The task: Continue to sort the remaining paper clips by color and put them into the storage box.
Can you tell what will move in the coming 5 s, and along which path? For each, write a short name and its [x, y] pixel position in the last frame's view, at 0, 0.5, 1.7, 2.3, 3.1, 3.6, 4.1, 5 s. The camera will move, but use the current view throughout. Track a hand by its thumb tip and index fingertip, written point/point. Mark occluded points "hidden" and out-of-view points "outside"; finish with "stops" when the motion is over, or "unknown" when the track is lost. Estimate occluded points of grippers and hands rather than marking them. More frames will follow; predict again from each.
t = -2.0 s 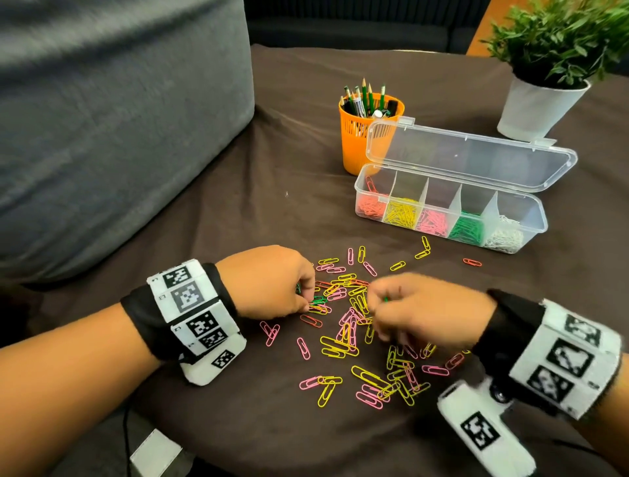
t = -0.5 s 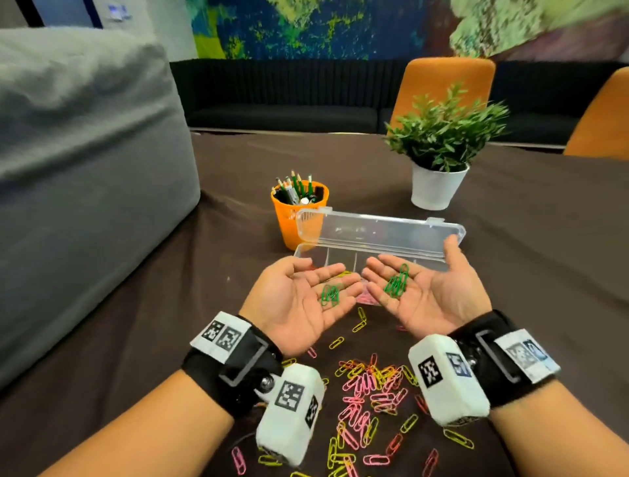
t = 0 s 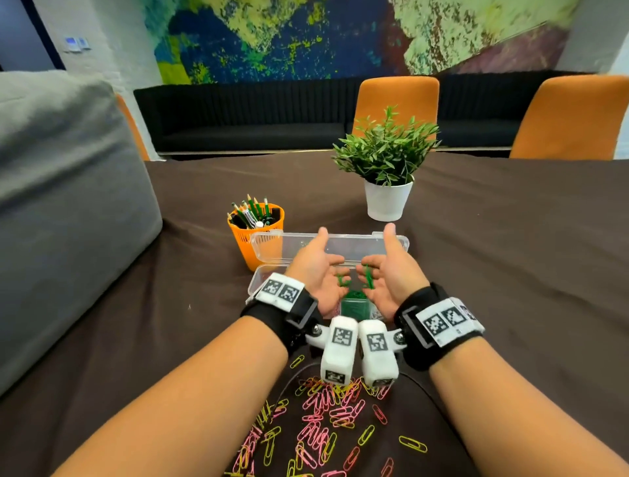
few green paper clips: hidden hidden [158, 418] hidden hidden [163, 363] hidden hidden
few green paper clips: hidden hidden [198, 429] [198, 429] [200, 456] [317, 305] hidden hidden
left hand: [326, 229]/[347, 262] [290, 322]/[292, 317] [149, 399]/[152, 399] [160, 409]/[159, 412] [166, 411]/[159, 411] [168, 353]/[182, 337] [206, 431]/[248, 400] [167, 465]/[156, 452]
right hand: [387, 224]/[357, 261] [368, 319]/[365, 316] [228, 394]/[220, 400] [218, 390]/[203, 383] [207, 450]/[220, 444] [324, 311]/[312, 298] [297, 408]/[247, 403] [376, 423]/[389, 411]

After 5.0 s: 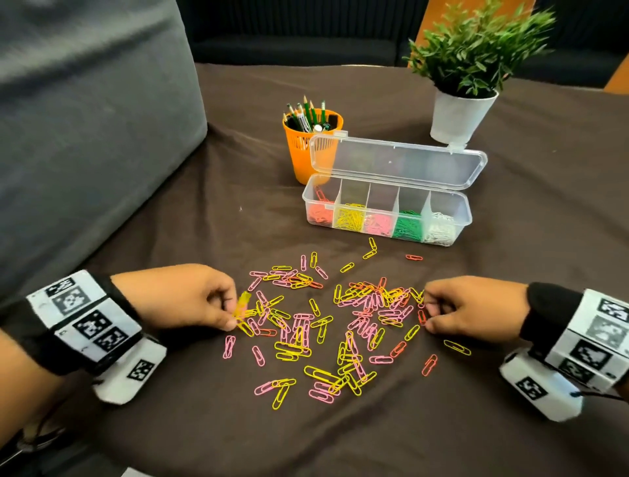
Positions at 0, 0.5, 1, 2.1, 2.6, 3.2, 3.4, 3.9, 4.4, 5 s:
bunch of red paper clips: hidden hidden hidden hidden hidden [428, 233] [438, 215] hidden hidden hidden
left hand: [234, 328]/[224, 318] [191, 308]/[188, 311] [359, 195]/[379, 174] [352, 273]/[354, 270] [349, 266]/[353, 263] [372, 281]/[369, 282] [374, 266]/[369, 265] [322, 176]/[319, 181] [296, 272]/[297, 268] [290, 277]/[285, 272]
right hand: [424, 325]/[438, 317] [448, 299]/[440, 296] [427, 183]/[411, 174] [426, 267]/[408, 258] [406, 250]/[404, 254] [425, 231]/[428, 224] [442, 194]/[420, 194] [334, 148]/[331, 149] [356, 261]/[349, 262] [357, 265]/[356, 255]

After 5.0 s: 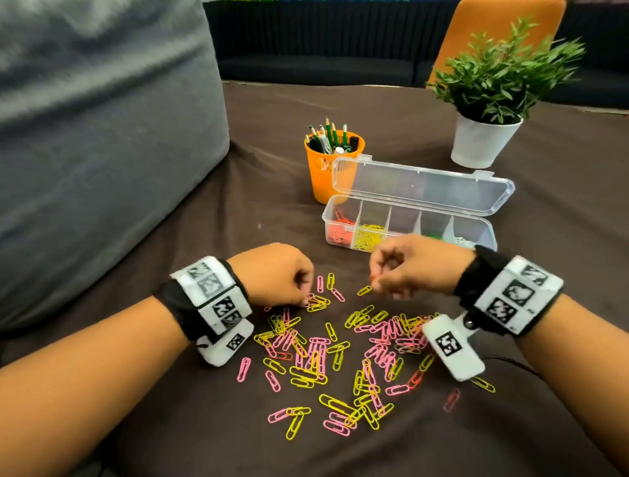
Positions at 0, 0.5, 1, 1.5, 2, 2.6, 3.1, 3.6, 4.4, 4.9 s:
left hand: [308, 299]/[303, 294] [279, 305]/[286, 304] [285, 352]/[283, 344] [278, 349]/[277, 349] [277, 297]/[269, 303] [279, 284]/[290, 282] [274, 288]/[290, 286] [291, 334]/[287, 328] [202, 258]/[215, 238] [201, 257]/[193, 264]
right hand: [376, 291]/[376, 280] [443, 362]/[442, 352] [456, 403]/[459, 397] [459, 407]/[466, 408] [427, 376]/[435, 359] [424, 385]/[425, 382] [442, 310]/[432, 299] [436, 314]/[436, 315] [384, 337]/[391, 334] [418, 286]/[420, 287]

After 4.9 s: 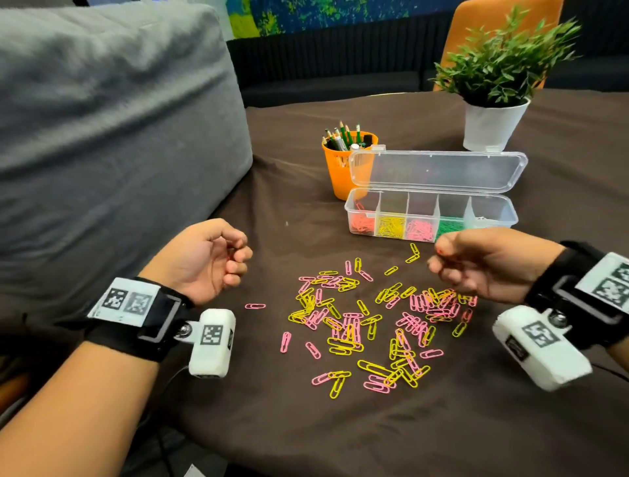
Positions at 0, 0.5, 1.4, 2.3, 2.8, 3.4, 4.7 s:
left hand: [241, 238]/[235, 244] [340, 196]/[342, 202] [350, 134]/[371, 167] [340, 144]/[360, 167] [442, 300]/[450, 297] [417, 271]/[415, 270] [272, 240]/[283, 243]
right hand: [440, 253]/[441, 252] [414, 173]/[416, 180] [371, 189]/[359, 179] [392, 169]/[384, 162] [475, 315]/[455, 309] [458, 265]/[463, 269] [394, 250]/[394, 252]

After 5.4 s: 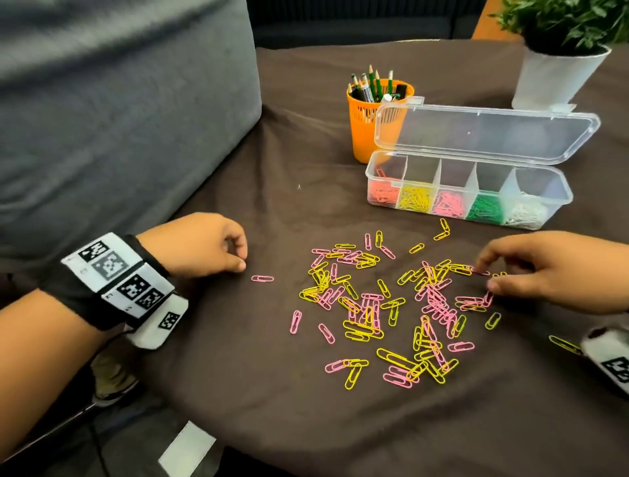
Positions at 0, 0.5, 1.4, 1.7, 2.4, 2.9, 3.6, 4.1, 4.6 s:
left hand: [246, 266]/[243, 258] [305, 320]/[303, 311] [340, 232]/[344, 233] [418, 197]/[448, 210] [393, 165]/[400, 163] [377, 235]/[390, 228] [322, 169]/[316, 185] [329, 243]/[326, 242] [333, 230]/[327, 231]
right hand: [481, 287]/[475, 275] [556, 336]/[577, 330] [519, 222]/[537, 233] [424, 187]/[422, 227] [570, 193]/[562, 177] [455, 217]/[457, 218] [436, 231]/[420, 229] [414, 247]/[417, 249] [369, 241]/[379, 240]

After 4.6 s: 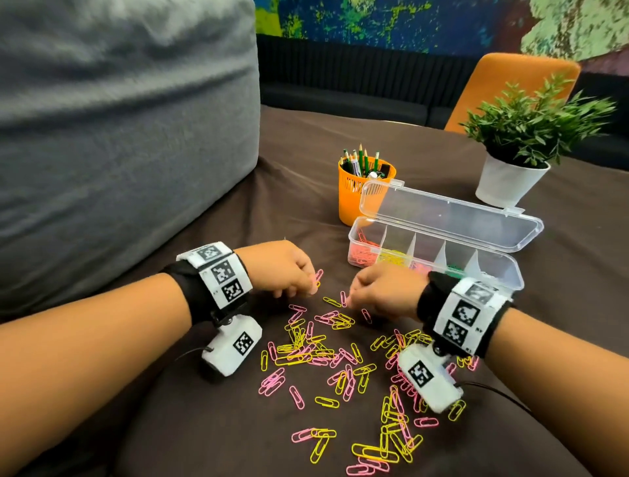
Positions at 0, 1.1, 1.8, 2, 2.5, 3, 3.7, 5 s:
left hand: [314, 289]/[308, 290] [330, 299]/[320, 299] [382, 223]/[393, 221] [391, 221]/[400, 218] [393, 241]/[403, 218] [395, 344]/[383, 331] [377, 312]/[396, 318] [400, 215]/[407, 215]
right hand: [347, 304]/[357, 305] [410, 254]/[418, 250] [421, 237]/[405, 223] [419, 236]/[401, 223] [427, 233]/[421, 222] [468, 356]/[457, 352] [461, 363]/[467, 361] [397, 227]/[394, 235]

